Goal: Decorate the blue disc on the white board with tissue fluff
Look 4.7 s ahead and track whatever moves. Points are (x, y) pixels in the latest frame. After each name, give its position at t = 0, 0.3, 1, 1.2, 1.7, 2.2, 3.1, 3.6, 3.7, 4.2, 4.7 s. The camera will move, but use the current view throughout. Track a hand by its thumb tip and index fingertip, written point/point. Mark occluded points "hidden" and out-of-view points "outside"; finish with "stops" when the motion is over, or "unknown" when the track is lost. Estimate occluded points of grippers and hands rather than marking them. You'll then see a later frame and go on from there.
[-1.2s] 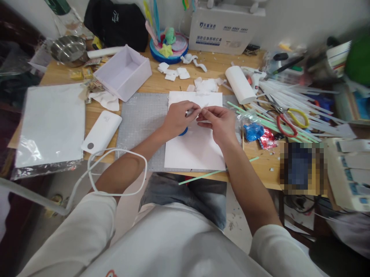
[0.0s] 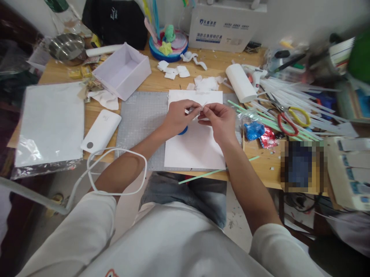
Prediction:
right hand: (200, 106)/(203, 110) (199, 106)/(201, 109) (199, 108)/(201, 108) (200, 108)/(200, 109) (199, 109)/(199, 109) (198, 107)/(201, 110) (200, 107)/(203, 109) (207, 106)/(210, 109) (209, 105)/(211, 108) (207, 101)/(206, 105) (206, 101)/(205, 108)

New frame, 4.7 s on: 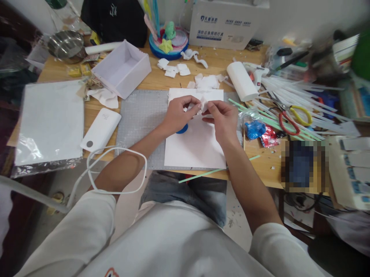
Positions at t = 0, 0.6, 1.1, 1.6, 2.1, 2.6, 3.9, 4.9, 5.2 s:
folded white tissue piece: (202, 106) (199, 104) (195, 101) (193, 97) (194, 97) (202, 107) (201, 108) (203, 106) (202, 104)
thin white tissue layer: hidden (208, 104) (210, 103) (211, 83) stops
left hand: (203, 105)/(200, 108) (198, 101)/(195, 106) (195, 95)/(191, 102) (191, 93)/(189, 99) (190, 96)/(191, 99) (200, 106)/(203, 105) (201, 107)/(203, 108) (199, 105)/(200, 109) (199, 102)/(198, 107)
right hand: (206, 100)/(205, 107) (212, 96)/(210, 108) (214, 95)/(211, 107) (213, 77)/(213, 85) (219, 84)/(220, 80) (202, 102)/(204, 104) (204, 103)/(204, 106) (202, 105)/(206, 110) (207, 105)/(210, 107)

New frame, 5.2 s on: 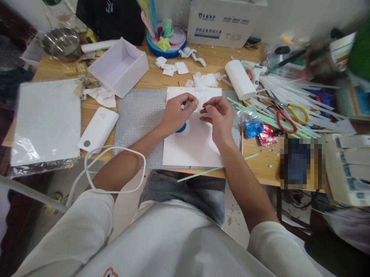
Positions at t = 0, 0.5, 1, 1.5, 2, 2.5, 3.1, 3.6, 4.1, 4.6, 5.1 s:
folded white tissue piece: (199, 103) (201, 105) (202, 103) (202, 107) (201, 103) (202, 104) (200, 104) (192, 100) (182, 93) (179, 90) (187, 94)
thin white tissue layer: hidden hidden hidden hidden (210, 100) (209, 106) (206, 113) (203, 81) (211, 100) (207, 85) (207, 80)
left hand: (197, 101)/(196, 106) (204, 101)/(199, 108) (201, 96)/(197, 106) (206, 103)/(201, 109) (203, 102)/(196, 110) (201, 106)/(197, 111) (200, 103)/(199, 110) (191, 98)/(196, 101) (177, 88)/(185, 85) (174, 85)/(181, 82) (186, 95)/(185, 80)
right hand: (205, 104)/(208, 106) (202, 101)/(199, 100) (210, 97)/(204, 102) (206, 100)/(202, 103) (216, 95)/(209, 106) (208, 102)/(206, 108) (206, 104)/(211, 104) (202, 72)/(210, 70) (209, 100)/(213, 96) (210, 90)/(212, 88) (212, 73)/(215, 66)

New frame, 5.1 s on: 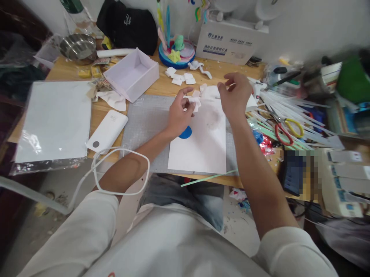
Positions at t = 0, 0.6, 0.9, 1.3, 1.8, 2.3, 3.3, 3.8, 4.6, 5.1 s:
folded white tissue piece: (195, 103) (207, 113) (207, 112) (207, 111) (206, 116) (206, 119) (205, 118) stops
left hand: (194, 104)/(195, 91) (205, 115)/(207, 105) (201, 110)/(202, 105) (204, 111)/(203, 107) (207, 113)/(210, 107) (207, 116)/(210, 107) (205, 114)/(207, 109) (202, 114)/(204, 110) (202, 113)/(203, 114) (209, 114)/(202, 115)
right hand: (219, 87)/(222, 81) (212, 109)/(212, 111) (213, 111)/(214, 112) (209, 116)/(208, 115) (207, 114)/(206, 114) (208, 112)/(207, 115) (206, 114)/(207, 118) (207, 113)/(208, 119) (209, 116)/(211, 119) (199, 117)/(198, 119)

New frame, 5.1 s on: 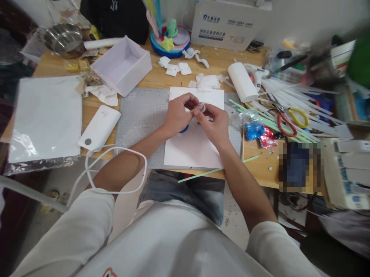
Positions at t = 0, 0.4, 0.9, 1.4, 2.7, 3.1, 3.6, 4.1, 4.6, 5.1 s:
thin white tissue layer: hidden hidden hidden hidden (210, 108) (212, 100) (214, 82) stops
left hand: (205, 105)/(197, 107) (203, 101)/(197, 106) (201, 101)/(194, 105) (200, 105)/(197, 105) (202, 108)/(199, 113) (201, 104)/(197, 109) (201, 103)/(196, 109) (210, 104)/(201, 108) (197, 103)/(201, 100) (198, 104)/(204, 104)
right hand: (194, 109)/(194, 112) (195, 109)/(196, 103) (196, 110)/(198, 103) (203, 104)/(204, 111) (214, 100)/(213, 104) (214, 90)/(212, 91) (221, 75)/(224, 69) (204, 101)/(205, 103) (204, 102)/(205, 107) (204, 102)/(204, 109)

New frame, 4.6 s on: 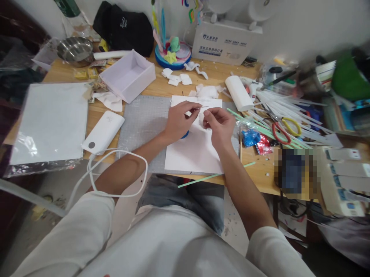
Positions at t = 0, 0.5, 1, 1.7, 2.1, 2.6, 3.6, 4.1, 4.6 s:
left hand: (197, 110)/(201, 108) (198, 112)/(204, 112) (203, 116)/(205, 112) (202, 112)/(203, 114) (202, 112)/(202, 114) (201, 113)/(202, 115) (201, 114)/(200, 119) (201, 110)/(197, 118) (203, 109)/(197, 118)
right hand: (204, 110)/(205, 115) (204, 110)/(203, 116) (203, 111)/(205, 116) (202, 112)/(203, 116) (204, 111)/(204, 114) (204, 112)/(205, 116) (205, 116)/(209, 119) (205, 109)/(208, 116) (202, 112)/(207, 103)

